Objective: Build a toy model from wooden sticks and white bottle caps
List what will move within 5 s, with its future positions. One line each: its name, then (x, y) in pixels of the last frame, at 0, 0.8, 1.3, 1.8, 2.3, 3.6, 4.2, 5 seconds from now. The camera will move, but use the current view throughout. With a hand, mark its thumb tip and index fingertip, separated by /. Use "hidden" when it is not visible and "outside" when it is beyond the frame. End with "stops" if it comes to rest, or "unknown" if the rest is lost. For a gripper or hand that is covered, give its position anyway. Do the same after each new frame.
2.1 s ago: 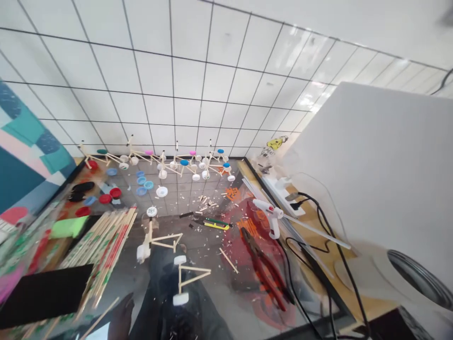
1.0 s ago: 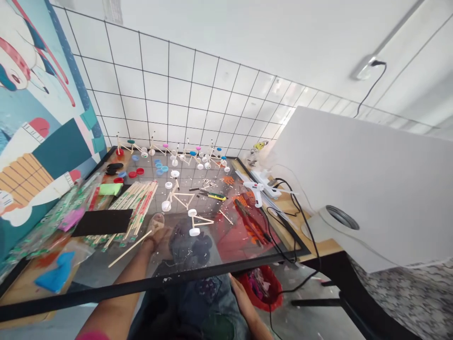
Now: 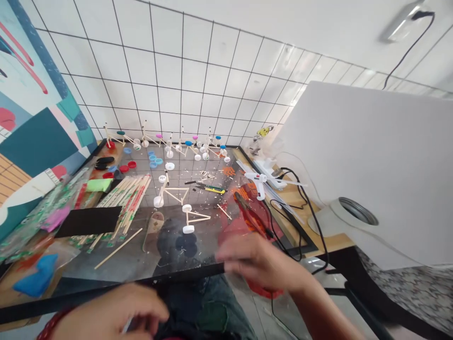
wooden stick bike frame with one white cap wheel: (170, 193) (170, 193) (170, 193) (170, 193) (170, 193) (170, 193) (173, 180) (174, 184)
yellow and black snips: (213, 189) (213, 189) (213, 189) (213, 189) (213, 189) (213, 189) (211, 185) (209, 178)
left hand: (158, 335)/(168, 313) (188, 236)/(186, 192) (186, 230)/(182, 193) (186, 236)/(182, 194) (184, 236)/(182, 195) (165, 192)/(158, 177) (167, 172)/(166, 177) (171, 175)/(170, 181)
right hand: (222, 268)/(213, 266) (208, 221)/(200, 204) (203, 224)/(203, 215) (201, 217)/(202, 209) (217, 215)/(212, 217) (218, 195)/(214, 196) (211, 187)/(209, 186) (190, 197)/(192, 182)

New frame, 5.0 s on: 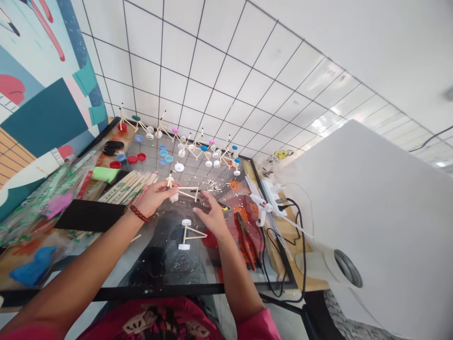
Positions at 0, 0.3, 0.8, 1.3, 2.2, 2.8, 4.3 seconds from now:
left hand: (183, 189)/(179, 190) (184, 193)/(181, 194) (185, 208)/(185, 191) stops
right hand: (194, 208)/(199, 192) (191, 209)/(191, 202) (192, 212)/(192, 204) (194, 214)/(194, 203) (199, 204)/(195, 204) (199, 204)/(196, 204) (194, 206)/(192, 205)

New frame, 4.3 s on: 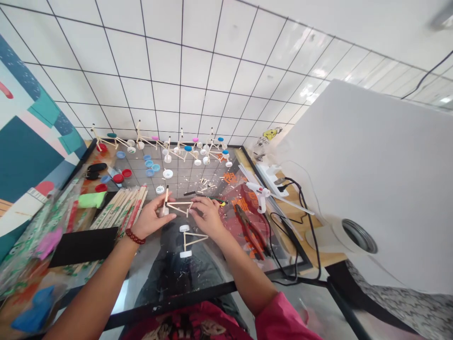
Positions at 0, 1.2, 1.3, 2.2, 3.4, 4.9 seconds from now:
right hand: (190, 210)/(187, 210) (191, 211)/(188, 211) (191, 211)/(188, 211) (191, 211)/(188, 211) (201, 241)/(195, 234) (201, 245)/(197, 242)

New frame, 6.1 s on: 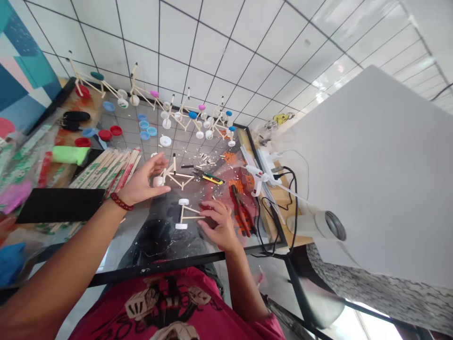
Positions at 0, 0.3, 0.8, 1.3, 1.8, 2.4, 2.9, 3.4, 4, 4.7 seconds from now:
wooden stick bike frame with one white cap wheel: (173, 177) (174, 176) (174, 176) (159, 156) (160, 155) (165, 158) (180, 155) (183, 154) (172, 182) (172, 182)
yellow and black snips: (211, 178) (211, 178) (211, 178) (209, 177) (204, 173) (220, 172) (232, 174) (223, 177) (204, 190) (197, 195)
left hand: (170, 189)/(166, 153) (171, 188)/(166, 154) (169, 188)/(168, 164) (161, 172)/(153, 150) (161, 169)/(151, 148) (162, 172)/(155, 153) (180, 168)/(173, 151) (178, 172)/(167, 146) (191, 183)/(191, 181) (180, 182)/(184, 184)
right hand: (201, 219)/(198, 216) (201, 216)/(199, 214) (205, 213)/(204, 209) (211, 182)/(209, 174) (207, 176)/(204, 178) (222, 177)/(218, 177) (234, 177)/(229, 182) (227, 180)/(221, 186) (210, 194)/(205, 197) (203, 200)/(199, 201)

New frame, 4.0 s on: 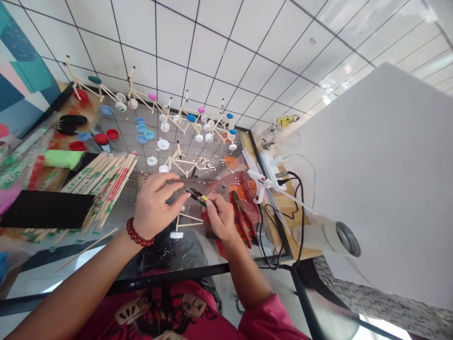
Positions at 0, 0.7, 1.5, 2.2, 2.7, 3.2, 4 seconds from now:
yellow and black snips: (200, 197) (192, 202) (218, 189) (232, 192) (228, 192) (224, 193) (224, 191)
left hand: (185, 190)/(185, 187) (173, 188)/(178, 191) (143, 162)/(134, 174) (110, 207)/(106, 220) unknown
right hand: (207, 202)/(202, 205) (199, 207)/(195, 208) (221, 194)/(217, 195) (219, 193)/(220, 193) (216, 193)/(217, 194) stops

